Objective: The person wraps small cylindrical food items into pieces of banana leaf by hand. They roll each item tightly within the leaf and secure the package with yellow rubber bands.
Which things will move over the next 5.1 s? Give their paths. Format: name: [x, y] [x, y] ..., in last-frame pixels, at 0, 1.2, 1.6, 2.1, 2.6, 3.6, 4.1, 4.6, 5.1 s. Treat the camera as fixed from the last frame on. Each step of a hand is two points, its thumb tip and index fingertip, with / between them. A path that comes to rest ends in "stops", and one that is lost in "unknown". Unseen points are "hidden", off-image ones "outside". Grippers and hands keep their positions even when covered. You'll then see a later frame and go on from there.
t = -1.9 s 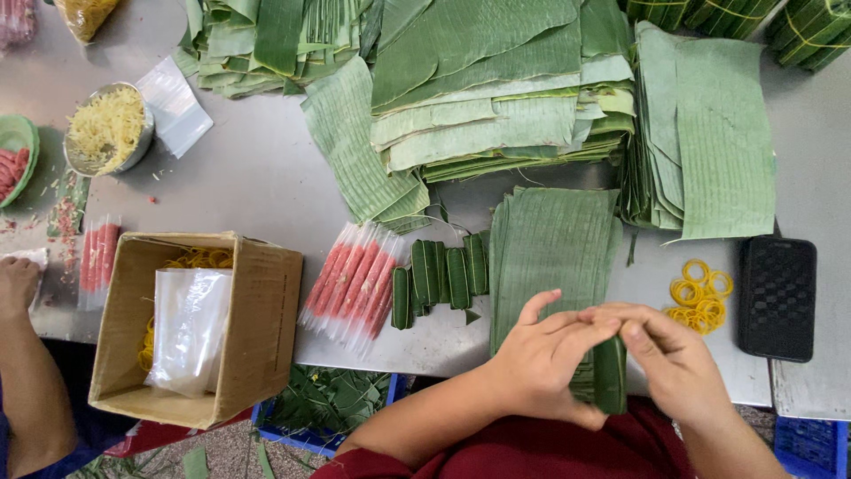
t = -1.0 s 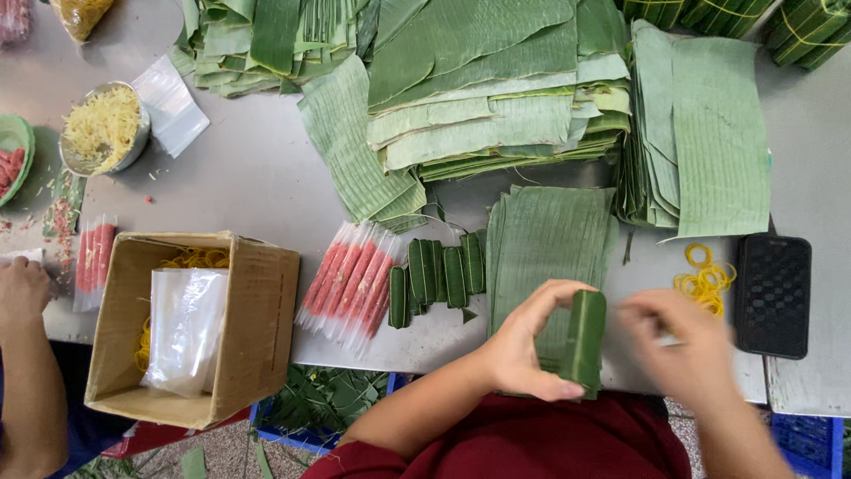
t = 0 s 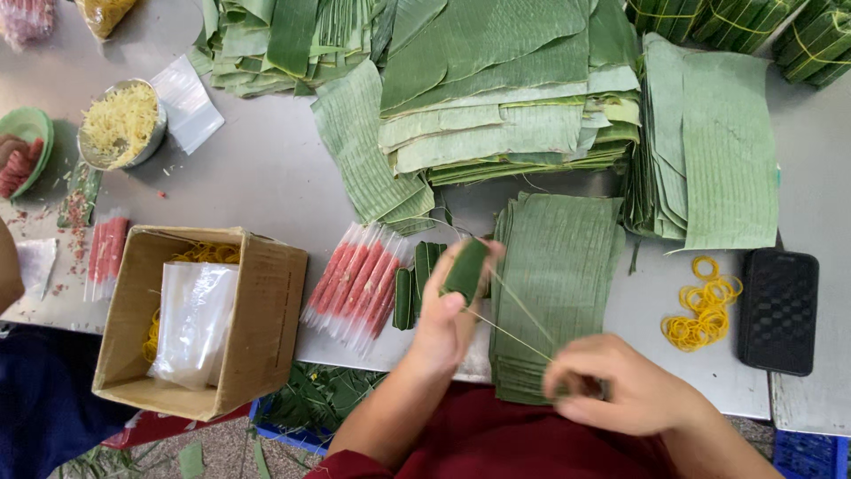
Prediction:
banana leaf roll: [465, 273] [446, 324] [407, 285] [407, 298] stops
yellow rubber band: [516, 323] [444, 324] hidden hidden hidden hidden hidden hidden hidden
banana leaf wrapper: [485, 43] [485, 43] [482, 28] [482, 67] [382, 58] [494, 213] [547, 272] [547, 274] [576, 279]
large banana leaf sheet: hidden hidden hidden [459, 159] [533, 120] [553, 94] stops
left hand: [480, 316]/[493, 251] [454, 374]/[448, 280] [417, 314]/[418, 269] [429, 217]/[386, 163] [351, 61]/[344, 39] [448, 231]/[456, 222] [497, 284]/[512, 281] [513, 276]/[522, 274] [538, 309]/[537, 293]
right hand: [564, 406]/[551, 389] [511, 246]/[505, 248] [441, 82]/[430, 50] [509, 114]/[503, 107] [551, 166]/[535, 140] [587, 324]/[578, 344] [560, 370]/[561, 333] [697, 455]/[712, 455] [601, 316]/[583, 296]

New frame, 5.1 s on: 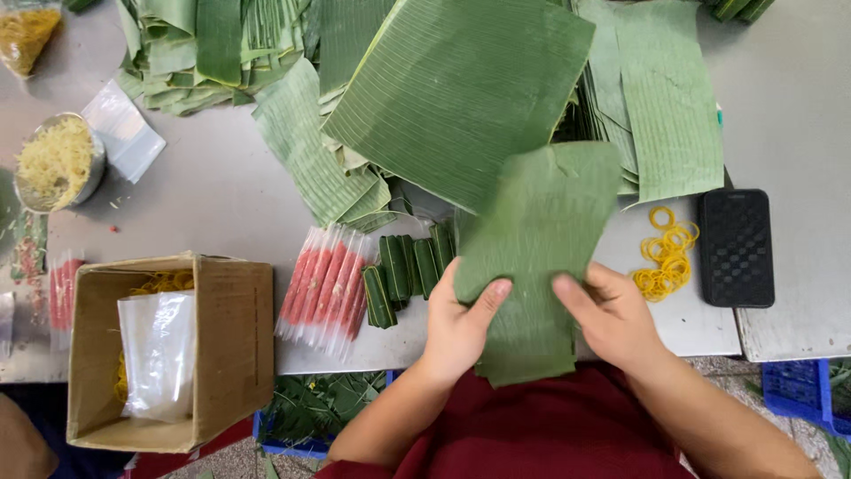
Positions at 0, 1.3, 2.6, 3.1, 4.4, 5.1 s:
banana leaf wrapper: [535, 253] [502, 337] [502, 279] [509, 276] [522, 274] [523, 290]
pink meat stick in plastic: hidden hidden hidden hidden [483, 290] [515, 292]
left hand: [502, 288]/[500, 272] [479, 294]/[506, 297] [299, 266]/[277, 253] [320, 268]/[303, 257] [465, 285]/[483, 277] [510, 322]/[506, 291]
right hand: [564, 285]/[546, 268] [511, 395]/[488, 353] [505, 305]/[482, 281] [505, 309]/[488, 280] [542, 299]/[535, 304] [536, 317]/[533, 292]

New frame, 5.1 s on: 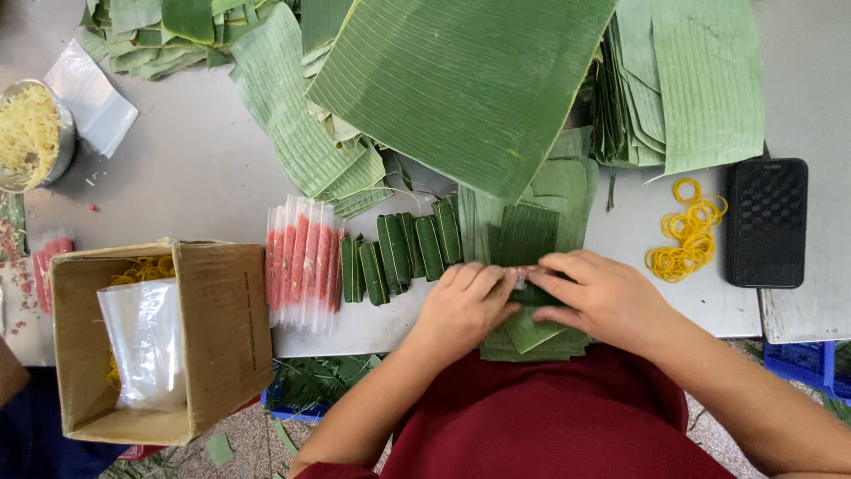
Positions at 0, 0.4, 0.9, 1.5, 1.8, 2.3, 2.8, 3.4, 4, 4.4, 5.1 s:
banana leaf wrapper: [528, 273] [531, 275] [526, 268] [527, 264] [544, 272] [535, 251] [532, 223] [525, 195] [529, 275] [540, 288] [558, 323]
left hand: [513, 307]/[509, 275] [513, 282]/[513, 260] [515, 364]/[527, 330] [533, 271]/[520, 258] [537, 288]/[540, 265] [526, 264]/[521, 250] [522, 235]/[521, 209] [520, 207]/[504, 187] [516, 283]/[527, 253] [532, 354]/[522, 231] [521, 314]/[561, 287]
right hand: [541, 303]/[538, 276] [540, 280]/[538, 255] [540, 279]/[531, 256] [550, 287]/[554, 252] [546, 297]/[545, 267] [542, 279]/[540, 254] [546, 243]/[540, 216] [543, 208]/[535, 173] [547, 329]/[537, 255] [558, 340]/[535, 265] [539, 325]/[531, 312]

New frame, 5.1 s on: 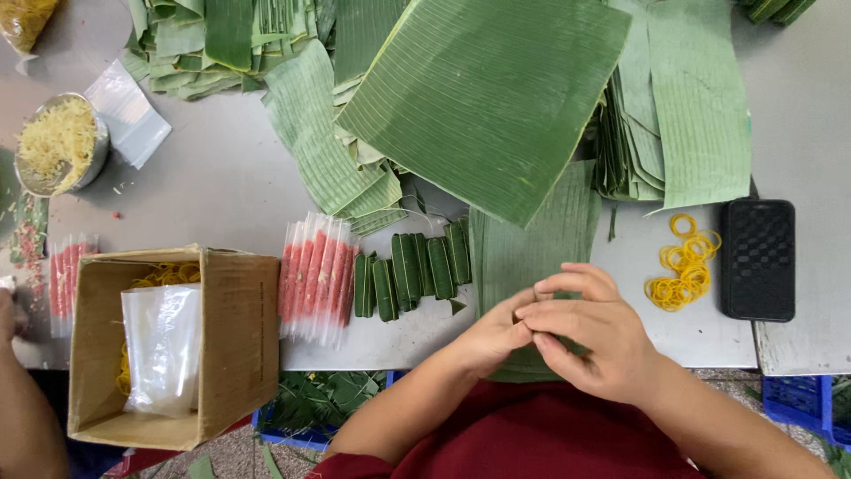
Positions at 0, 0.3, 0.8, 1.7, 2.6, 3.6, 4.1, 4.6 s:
banana leaf wrapper: [558, 339] [561, 344] [567, 337] [557, 331] [477, 286] [506, 350] [381, 297] [352, 295]
large banana leaf sheet: [485, 100] [485, 100] [485, 100] [485, 100] [485, 100] [485, 100] [485, 100] [536, 163]
yellow rubber band: hidden hidden hidden [598, 283] [516, 293] [539, 342] hidden hidden
left hand: [524, 329]/[561, 308] [544, 346]/[570, 317] [552, 372]/[571, 285] [552, 386]/[559, 271] [487, 316]/[498, 240] [515, 415]/[515, 297] [393, 335]/[364, 268] [436, 230]/[422, 169]
right hand: [542, 337]/[535, 324] [539, 358]/[540, 325] [588, 289]/[575, 285] [603, 292]/[606, 286] [520, 356]/[522, 339] [547, 312]/[513, 293] [530, 234]/[523, 251] [584, 275]/[575, 220]

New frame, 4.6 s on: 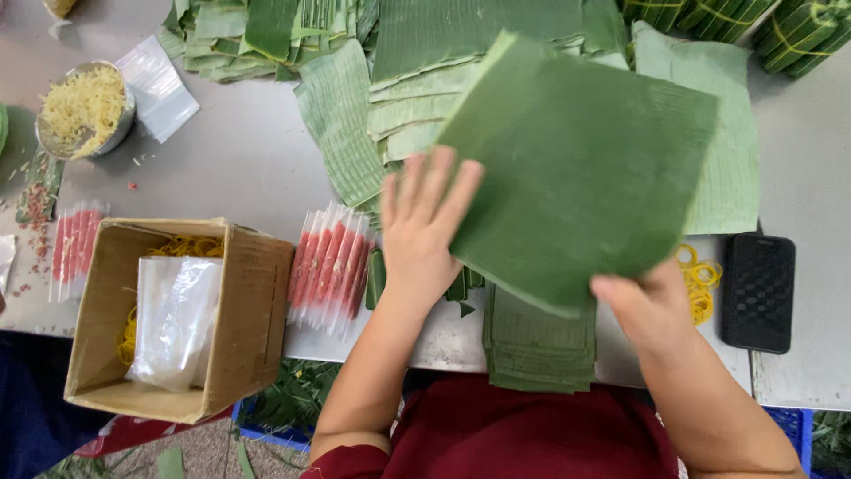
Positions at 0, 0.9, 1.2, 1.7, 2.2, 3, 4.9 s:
large banana leaf sheet: [578, 173] [509, 185] [517, 144] [495, 182] [273, 188] [547, 251] [491, 1]
left hand: [462, 233]/[460, 172] [440, 216]/[448, 199] [397, 194]/[410, 180] [457, 253]/[457, 218] [323, 208]/[332, 188] [483, 268]/[495, 268] [401, 76]/[407, 54]
right hand: [603, 286]/[598, 234] [571, 260]/[559, 243] [603, 283]/[585, 304] [533, 302]/[528, 272] [740, 241]/[710, 255] [566, 301]/[555, 312] unknown

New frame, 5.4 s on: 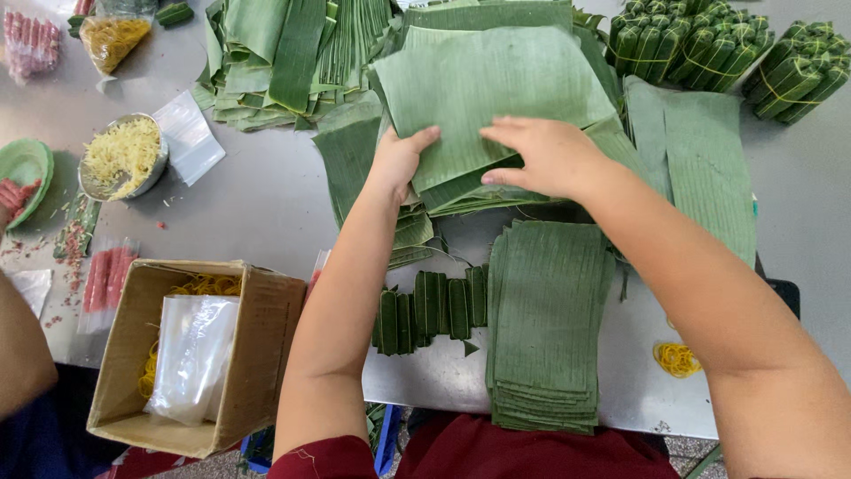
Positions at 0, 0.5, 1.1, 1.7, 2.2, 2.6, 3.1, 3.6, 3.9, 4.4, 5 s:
large banana leaf sheet: [489, 100] [476, 140] [476, 140] [476, 140] [476, 140] [476, 140] [476, 140] [476, 140] [476, 140] [476, 140] [511, 109]
pale banana leaf piece: [492, 87] [551, 89] [523, 205] [513, 242] [566, 224] [534, 280] [526, 261] [372, 256] [551, 321] [557, 329] [557, 329]
narrow banana leaf strip: hidden hidden hidden hidden hidden hidden hidden [742, 318] outside hidden hidden
left hand: [433, 127]/[425, 116] [396, 129]/[426, 121] [448, 222]/[469, 220] [361, 316]/[421, 271] [389, 255]/[403, 243] [449, 285]/[472, 263] [464, 289]/[484, 267] [362, 235]/[379, 219] [507, 296]/[481, 253] [529, 330]/[512, 279] [577, 379]/[602, 362]
right hand: [491, 173]/[490, 131] [586, 146]/[569, 140] [570, 247]/[543, 254] [538, 296]/[523, 286] [605, 296]/[594, 328] [530, 349]/[518, 332] [521, 352]/[509, 351] [777, 355]/[722, 384] outside [607, 214]/[601, 193] [630, 114]/[624, 104]

